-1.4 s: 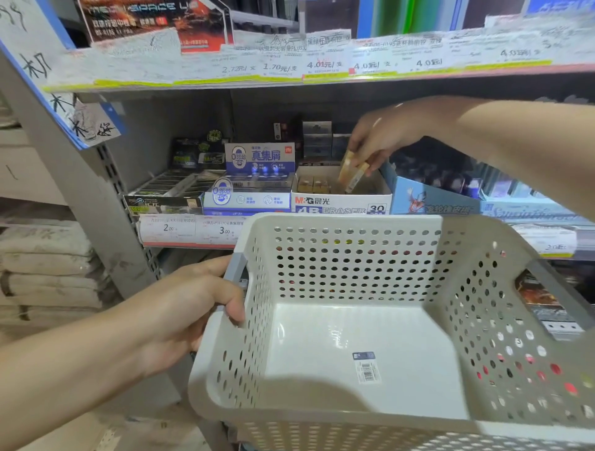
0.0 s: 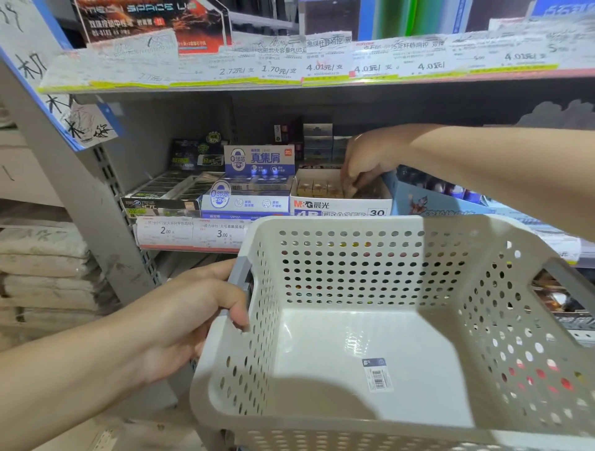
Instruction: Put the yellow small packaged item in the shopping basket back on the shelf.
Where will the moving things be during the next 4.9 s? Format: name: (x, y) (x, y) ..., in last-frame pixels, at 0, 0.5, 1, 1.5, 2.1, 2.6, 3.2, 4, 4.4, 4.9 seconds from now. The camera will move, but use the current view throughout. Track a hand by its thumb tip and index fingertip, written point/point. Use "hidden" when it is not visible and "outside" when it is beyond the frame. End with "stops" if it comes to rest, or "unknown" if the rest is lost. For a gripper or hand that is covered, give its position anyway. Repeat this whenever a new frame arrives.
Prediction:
white perforated plastic basket: (395, 338) (394, 342) (392, 343) (370, 342) (351, 393) outside outside outside outside outside
left hand: (246, 325)/(280, 285) (237, 335)/(289, 284) (230, 339)/(284, 286) (214, 327)/(260, 275) (173, 387)/(237, 316) outside outside outside outside outside

